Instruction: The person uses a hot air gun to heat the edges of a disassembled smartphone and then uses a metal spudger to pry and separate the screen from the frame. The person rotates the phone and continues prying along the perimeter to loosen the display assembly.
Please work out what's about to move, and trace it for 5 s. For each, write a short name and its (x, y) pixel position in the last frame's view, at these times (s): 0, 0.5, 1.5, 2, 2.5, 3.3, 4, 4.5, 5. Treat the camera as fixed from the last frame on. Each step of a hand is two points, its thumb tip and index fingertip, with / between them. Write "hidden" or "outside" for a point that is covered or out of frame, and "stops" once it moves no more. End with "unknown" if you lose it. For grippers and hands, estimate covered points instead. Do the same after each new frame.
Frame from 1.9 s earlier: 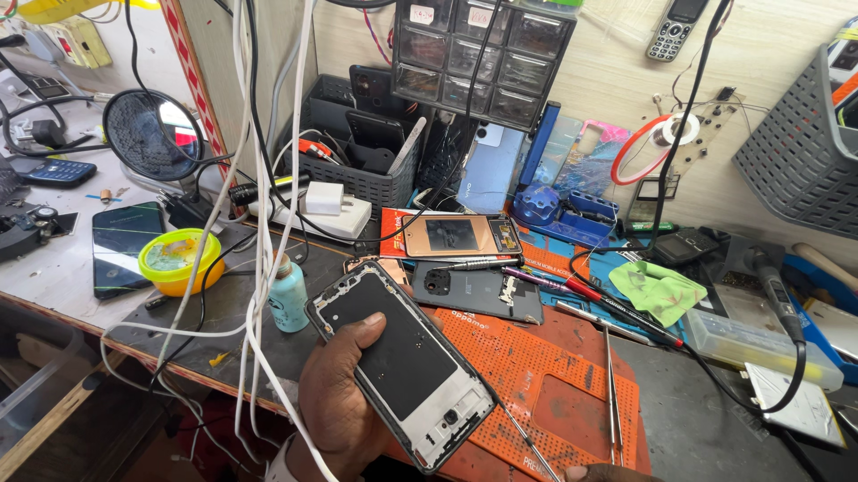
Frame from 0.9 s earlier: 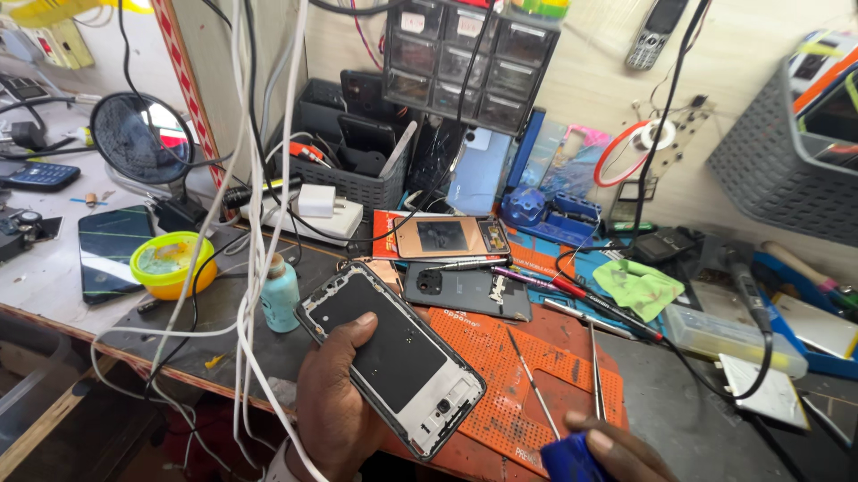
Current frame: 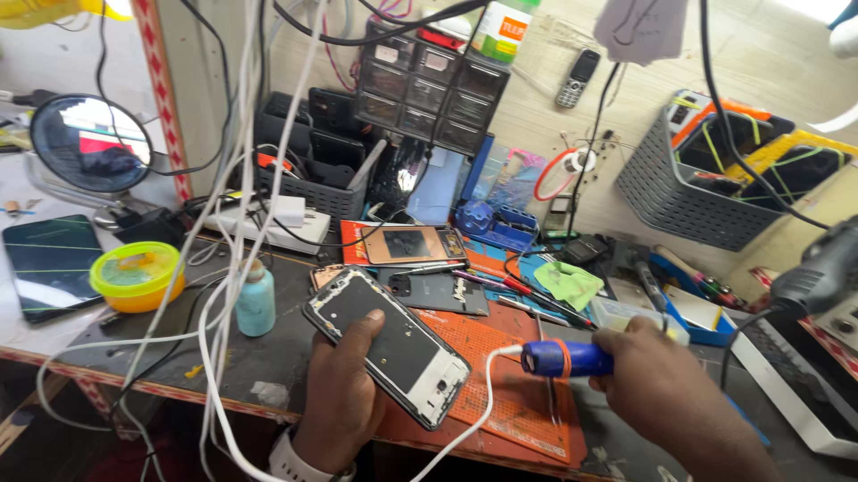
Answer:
disassembled black and silver phone frame: (386, 345) (384, 344) (323, 333) (379, 339) (408, 331) (400, 325) (439, 405) (468, 362) (467, 362)
blue corded rotary tool with thin metal shaft: (574, 359) (606, 387) (635, 413) (667, 400) (724, 397) (684, 345) (733, 384) (712, 376) (712, 376)
silver metal blade spudger: (534, 311) (534, 311) (534, 311) (534, 311) (534, 311) (534, 311) (534, 311) (534, 311) (518, 298)
left hand: (371, 315)/(376, 298) (370, 317)/(380, 304) (324, 310)/(332, 291) (370, 310)/(375, 295) (400, 305)/(415, 303) (398, 300)/(403, 305) (441, 373)/(437, 371) (465, 334)/(466, 327) (469, 335)/(469, 335)
right hand: (595, 379)/(597, 357) (611, 420)/(614, 362) (639, 445)/(619, 393) (683, 428)/(662, 372) (630, 423)/(610, 382) (654, 346)/(657, 318) (608, 388)/(612, 346) (547, 313)/(536, 301) (550, 316)/(535, 300)

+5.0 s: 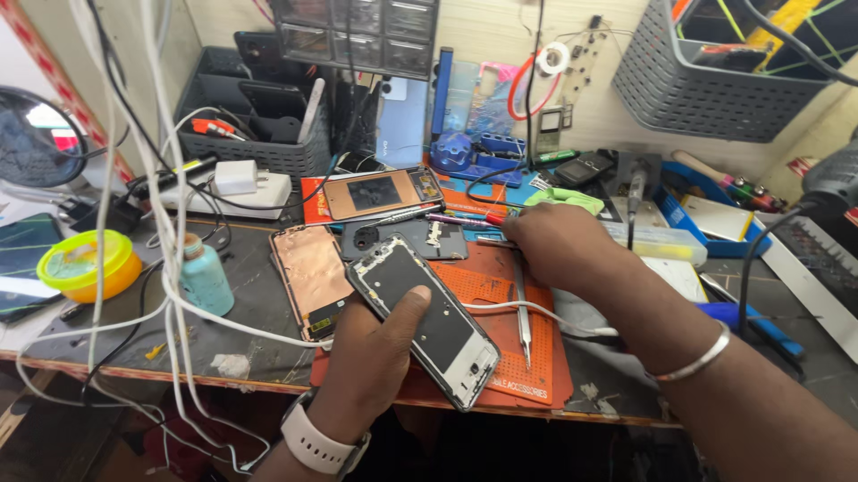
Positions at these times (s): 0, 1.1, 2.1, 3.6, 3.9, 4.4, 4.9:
disassembled black and silver phone frame: (422, 321) (421, 325) (417, 334) stops
silver metal blade spudger: (496, 242) (558, 223) (565, 404) (562, 409) (557, 415) (549, 417) (529, 413)
left hand: (419, 292)/(426, 291) (421, 296)/(428, 292) (424, 316)/(422, 309) (425, 318)/(420, 310) (424, 318)/(416, 309) stops
right hand: (536, 258)/(517, 241) (534, 243)/(557, 237) (559, 413)/(571, 405) (558, 417)/(566, 412) (551, 417)/(565, 413) (549, 423)/(566, 420) (525, 420)/(532, 422)

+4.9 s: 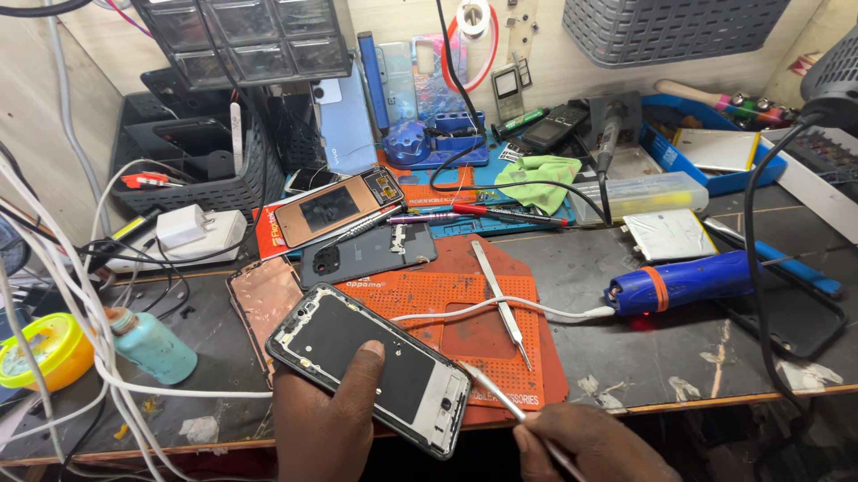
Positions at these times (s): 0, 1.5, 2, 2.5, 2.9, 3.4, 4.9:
silver metal blade spudger: (523, 419) (504, 399) (522, 405) (542, 417) (525, 410) (513, 395) (499, 394)
left hand: (370, 349)/(365, 333) (373, 340)/(379, 330) (373, 341)/(379, 330) (374, 342)/(378, 332) (375, 341)/(375, 328) (376, 337)/(378, 321) (368, 344)/(364, 318)
right hand: (523, 425)/(533, 425) (519, 420)/(525, 403) (540, 432)/(551, 426) (544, 425)/(556, 415) (528, 420)/(545, 417) (533, 424)/(552, 420) (521, 420)/(536, 418)

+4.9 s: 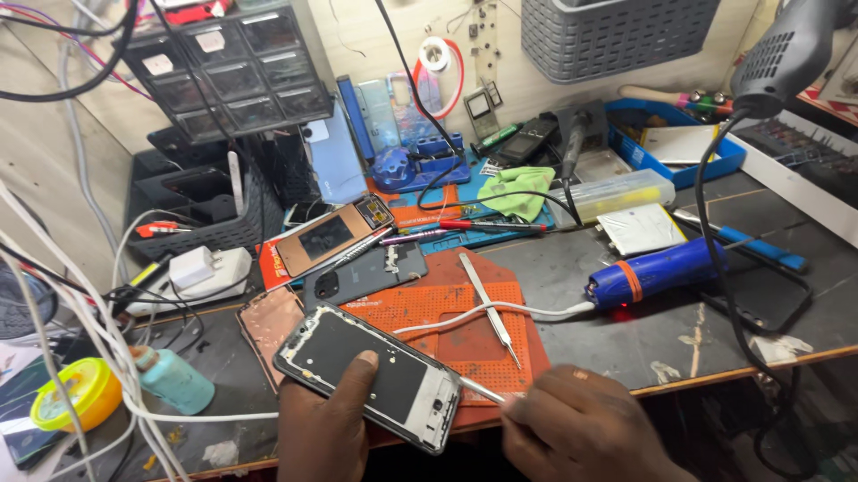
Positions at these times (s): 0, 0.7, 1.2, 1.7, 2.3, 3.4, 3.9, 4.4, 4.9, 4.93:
silver metal blade spudger: (488, 394) (455, 377) (464, 382) (481, 394) (416, 359) (406, 363) (433, 377) (468, 400) (457, 382) (449, 377)
left hand: (365, 358)/(361, 334) (363, 356)/(365, 337) (362, 358)/(360, 339) (368, 366)/(357, 338) (365, 362)/(361, 340) (366, 373)/(363, 350) stops
right hand: (509, 417)/(522, 413) (484, 409)/(495, 408) (486, 410)/(498, 408) (489, 393)/(504, 401) (441, 391)/(451, 385) (413, 385)/(420, 377) (434, 386)/(445, 383) (477, 398)/(489, 403) (476, 412)/(487, 406) (470, 408)/(480, 402)

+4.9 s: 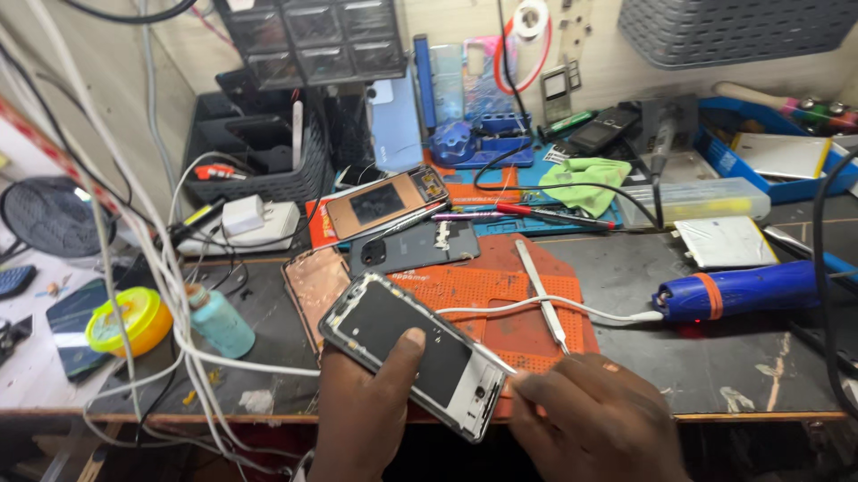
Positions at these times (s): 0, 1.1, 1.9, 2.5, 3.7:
silver metal blade spudger: (500, 364) (536, 386) (537, 383) (540, 385) (529, 381)
left hand: (413, 337)/(410, 322) (415, 336)/(401, 306) (417, 339)/(407, 310) (422, 340)/(409, 309) (416, 344)/(398, 307)
right hand: (519, 399)/(533, 395) (551, 404)/(566, 403) (550, 395)/(565, 402) (544, 397)/(561, 396) (527, 386)/(543, 385)

